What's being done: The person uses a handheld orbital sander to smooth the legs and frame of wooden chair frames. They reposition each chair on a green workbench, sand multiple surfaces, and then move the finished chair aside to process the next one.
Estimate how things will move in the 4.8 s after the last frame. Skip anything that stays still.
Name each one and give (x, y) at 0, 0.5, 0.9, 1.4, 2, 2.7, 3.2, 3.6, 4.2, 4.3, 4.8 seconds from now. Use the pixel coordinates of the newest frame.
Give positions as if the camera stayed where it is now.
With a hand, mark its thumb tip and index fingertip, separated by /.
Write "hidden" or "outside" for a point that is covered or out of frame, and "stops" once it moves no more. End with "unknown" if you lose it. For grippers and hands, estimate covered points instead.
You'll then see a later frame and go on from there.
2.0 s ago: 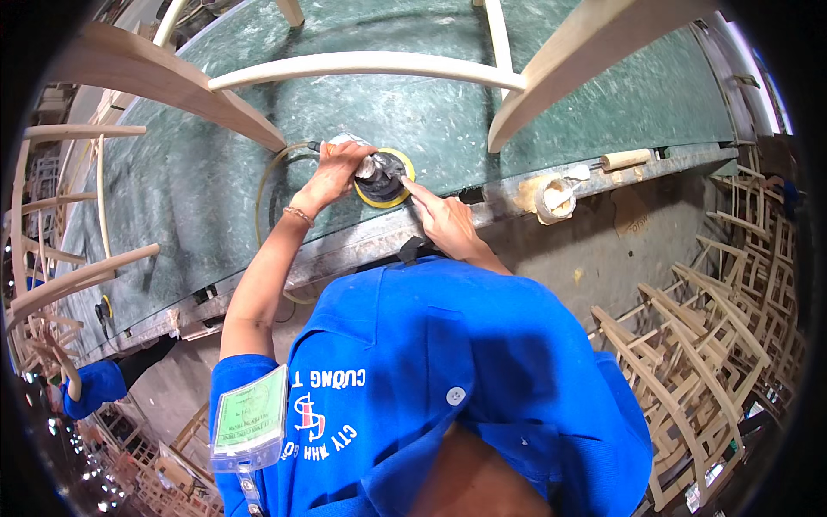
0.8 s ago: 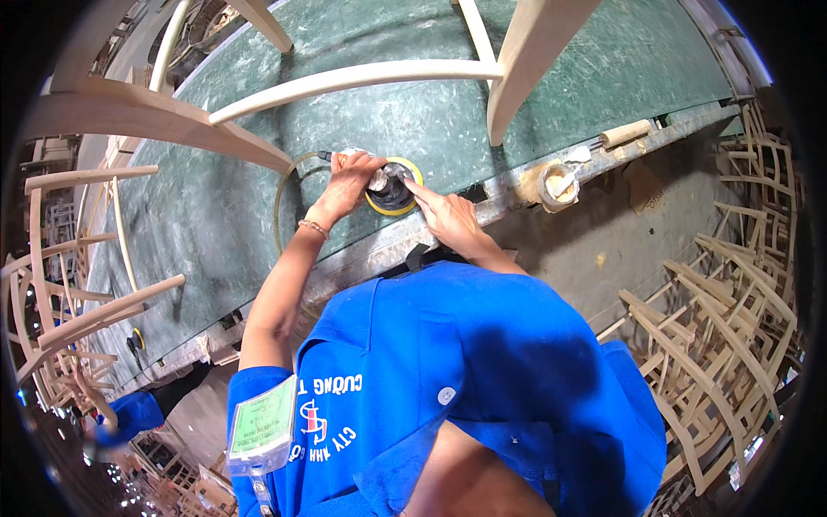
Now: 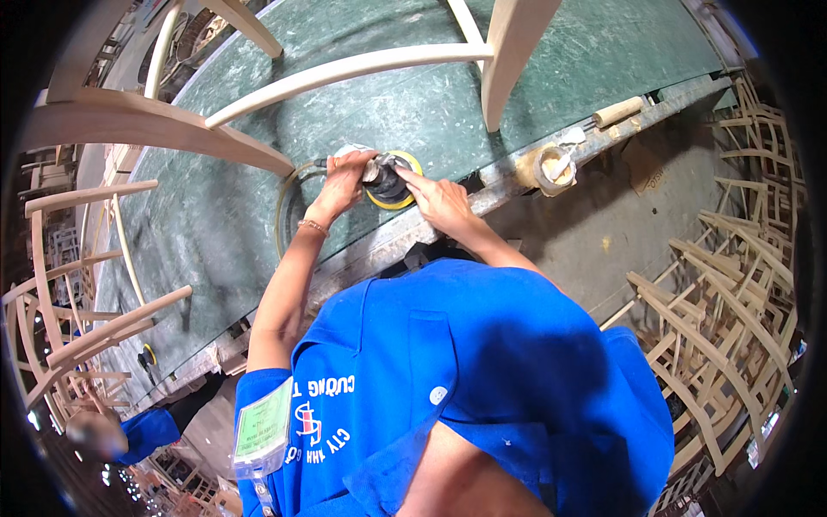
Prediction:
yellow and black orbital sander: (386, 177) (388, 180) (388, 180) (390, 180) (354, 203) stops
thin metal hand tool: (394, 167) (410, 165) (398, 188) (392, 181) (362, 210) (377, 192) (371, 200) (383, 174) (429, 181) (408, 184) (363, 189)
left hand: (361, 178)/(378, 154) (367, 193)/(371, 161) (368, 196)/(369, 163) (368, 197)/(372, 163) (328, 205)/(345, 182) stops
right hand: (412, 188)/(401, 169) (427, 186)/(420, 168) (418, 212)/(406, 193) (411, 205)/(398, 182) (394, 230)/(375, 213) (400, 211)/(389, 195) (388, 219)/(378, 204) (390, 194)/(386, 181) (433, 196)/(432, 178) (419, 203)/(415, 182) (378, 205)/(367, 191)

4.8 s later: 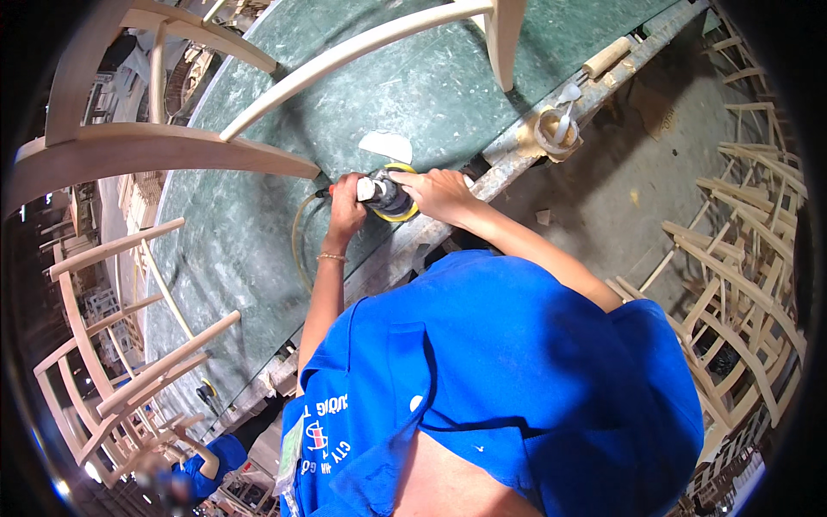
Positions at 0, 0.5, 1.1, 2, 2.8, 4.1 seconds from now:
yellow and black orbital sander: (385, 194) (396, 193) (395, 200) (400, 188) (348, 206) (364, 241)
thin metal hand tool: (390, 174) (435, 135) (505, 134) (513, 154) stops
left hand: (356, 197)/(365, 177) (364, 201)/(374, 179) (397, 241)/(388, 222) (420, 229)/(411, 217) (390, 260)/(385, 241) (365, 251)/(361, 224)
right hand: (408, 187)/(394, 177) (445, 147)/(439, 133) (504, 164)/(503, 138) (427, 199)/(433, 157) (361, 221)/(341, 171) (375, 262)/(354, 224)

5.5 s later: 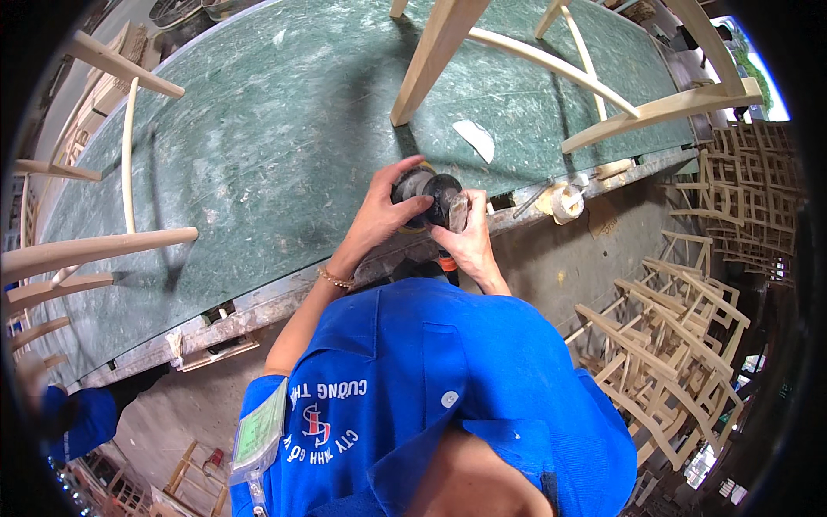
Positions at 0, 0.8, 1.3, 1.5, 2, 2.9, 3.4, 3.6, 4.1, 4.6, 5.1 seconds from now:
yellow and black orbital sander: (433, 199) (408, 213) (399, 217) (397, 217) (389, 220) (380, 220) (384, 217) (383, 218) (407, 191) (428, 192) (428, 192)
wooden chair frame: (556, 63) (556, 63) (556, 63) (556, 63) (556, 63) (556, 63) (556, 63) (556, 63) (556, 63) (556, 63) outside
left hand: (427, 203)/(419, 164) (405, 229)/(410, 195) (394, 234)/(398, 201) (394, 232)/(395, 201) (387, 238)/(385, 204) (345, 219)/(345, 194) (340, 217)/(344, 202) (339, 216)/(342, 201) (354, 205)/(358, 198) (411, 118)/(396, 97) (449, 57)/(436, 51)
right hand: (432, 227)/(458, 195) (415, 250)/(427, 226) (403, 256)/(417, 230) (401, 256)/(414, 231) (396, 258)/(409, 233) (390, 242)/(401, 216) (391, 225)/(406, 200) (388, 229)/(406, 194) (400, 208)/(418, 165) (616, 135)/(642, 150) (625, 109)/(630, 111)

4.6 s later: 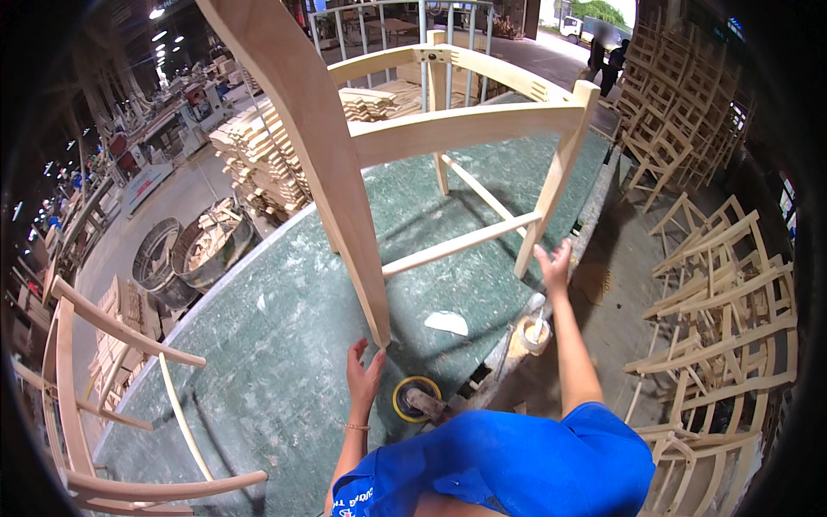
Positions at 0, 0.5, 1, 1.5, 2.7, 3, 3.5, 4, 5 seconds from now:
yellow and black orbital sander: (419, 401) (419, 401) (419, 401) (419, 401) (419, 397) (419, 395) (425, 280) (326, 286) (365, 268)
wooden chair frame: (426, 155) (406, 145) (300, 169) (248, 202) (266, 178) (268, 189) (268, 199) (269, 197) (261, 189)
left hand: (382, 352)/(364, 339) (381, 295)/(371, 293) (276, 369)/(282, 370) (234, 364)/(247, 367) (216, 337)/(228, 344) (217, 336)/(230, 341) (227, 343)/(239, 347) (243, 358)/(250, 360) (236, 351)/(247, 353)
right hand: (535, 246)/(564, 234) (528, 219)/(533, 214) (487, 224)/(490, 212) (454, 216)/(467, 199) (414, 406)/(414, 376) (421, 406)/(415, 366) (436, 294)/(457, 223) (338, 319)/(296, 267) (350, 314)/(338, 258)

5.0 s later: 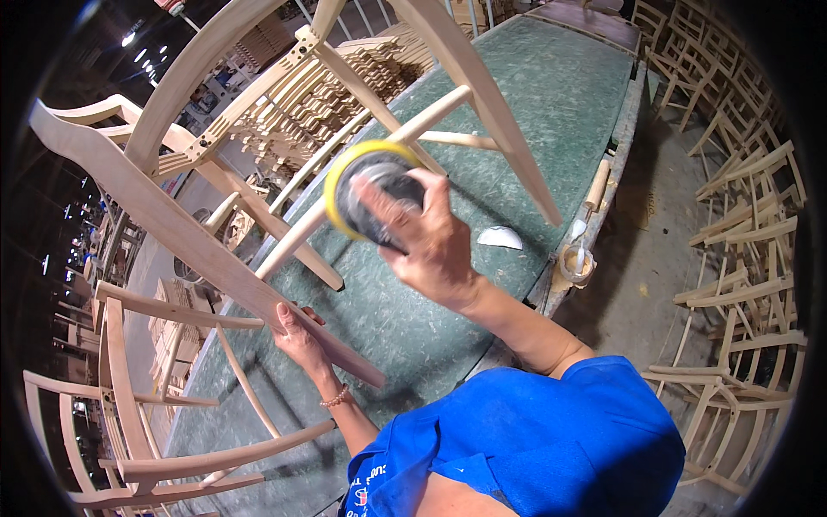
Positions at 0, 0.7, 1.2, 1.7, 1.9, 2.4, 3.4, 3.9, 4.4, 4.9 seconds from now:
yellow and black orbital sander: (381, 195) (355, 222) (362, 279) (439, 328) (444, 333) (451, 328) (448, 327) (447, 331) (449, 344) (450, 344)
wooden chair frame: (278, 149) (277, 150) (297, 170) (347, 215) (343, 219) (346, 223) (354, 221) (356, 225) (342, 236) (340, 232)
left hand: (280, 307)/(292, 308) (274, 303)/(289, 304) (282, 304)/(292, 305) (293, 307)/(304, 305) (295, 306)/(306, 305) (303, 307)/(313, 305) (312, 301)/(313, 300) (328, 299)/(322, 299) (329, 298)/(318, 296) (314, 286)/(305, 286)
right hand: (382, 248)/(355, 192) (362, 265)/(329, 221) (398, 304)/(374, 242) (451, 341)/(466, 305) (454, 345)/(468, 314) (462, 340)/(471, 323) (454, 339)/(462, 311) (466, 339)/(461, 310) (477, 343)/(463, 319) (470, 346)/(460, 312)

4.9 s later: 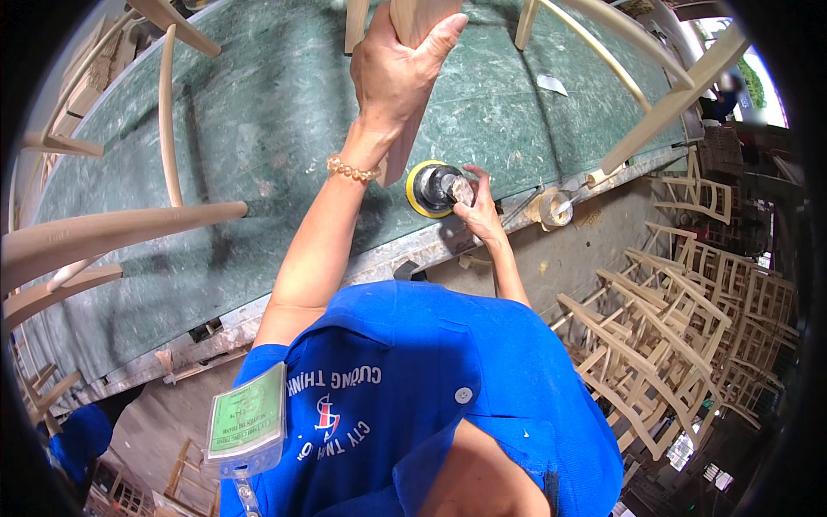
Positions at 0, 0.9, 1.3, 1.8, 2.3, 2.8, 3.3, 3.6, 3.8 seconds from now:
yellow and black orbital sander: (442, 189) (436, 192) (438, 191) (464, 192) stops
wooden chair frame: (575, 23) (574, 13) (595, 19) outside outside outside outside outside outside
left hand: (464, 21)/(420, 11) (473, 22)/(431, 9) (477, 24)/(427, 12) (479, 45)/(442, 22) (465, 74)/(435, 50) (431, 71)/(412, 59) (416, 75)/(404, 70) (438, 81)/(422, 76) (494, 118)/(475, 101)
right hand: (456, 204)/(467, 166) (450, 207)/(459, 169) (436, 209)/(463, 176) (498, 174)/(512, 157) (653, 123)/(669, 134) (622, 131)/(637, 145) (584, 129)/(613, 140) (462, 146)/(487, 116) (427, 155)/(464, 107)

